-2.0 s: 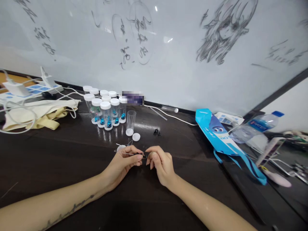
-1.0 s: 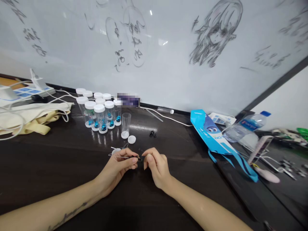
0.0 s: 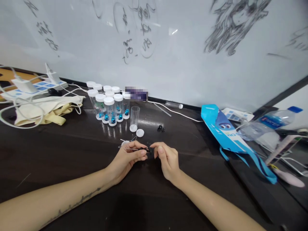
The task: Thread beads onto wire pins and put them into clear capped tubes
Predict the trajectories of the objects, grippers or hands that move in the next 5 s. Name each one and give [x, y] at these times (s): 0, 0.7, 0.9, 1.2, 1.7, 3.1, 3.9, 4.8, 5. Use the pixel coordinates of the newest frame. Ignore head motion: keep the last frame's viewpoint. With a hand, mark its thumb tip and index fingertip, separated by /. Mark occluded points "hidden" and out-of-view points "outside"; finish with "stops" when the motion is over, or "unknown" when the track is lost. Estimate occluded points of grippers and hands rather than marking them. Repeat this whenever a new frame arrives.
right hand: [160, 147]/[151, 148] [161, 141]/[154, 145] [159, 139]/[153, 142] [154, 146]/[150, 145] [151, 150]/[151, 147] [160, 143]/[152, 150] [160, 142]/[153, 153] [161, 140]/[153, 148] [160, 141]/[153, 152]

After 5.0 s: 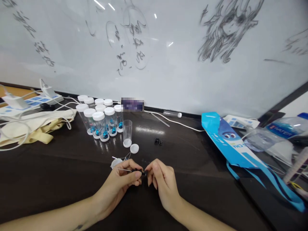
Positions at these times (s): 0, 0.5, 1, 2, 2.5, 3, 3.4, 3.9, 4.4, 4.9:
right hand: [154, 162]/[146, 175] [154, 162]/[147, 174] [151, 163]/[146, 177] [147, 165]/[149, 182] [152, 163]/[146, 175] [154, 163]/[147, 172] [154, 162]/[146, 173] [155, 162]/[146, 172] [155, 162]/[146, 170] [154, 162]/[146, 175]

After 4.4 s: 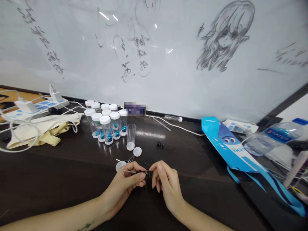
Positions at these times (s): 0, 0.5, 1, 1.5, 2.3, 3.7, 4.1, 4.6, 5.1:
right hand: [158, 163]/[149, 172] [157, 164]/[150, 177] [157, 162]/[150, 176] [152, 168]/[151, 183] [158, 164]/[150, 172] [156, 167]/[149, 175] [159, 166]/[150, 172] stops

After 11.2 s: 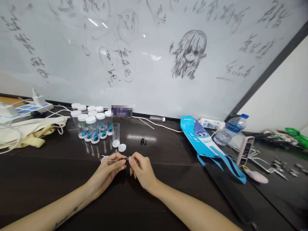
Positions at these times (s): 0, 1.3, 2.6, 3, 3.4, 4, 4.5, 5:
right hand: [129, 157]/[130, 167] [135, 153]/[131, 163] [134, 154]/[130, 161] [135, 154]/[130, 161] [135, 154]/[129, 161] [134, 154]/[130, 165] stops

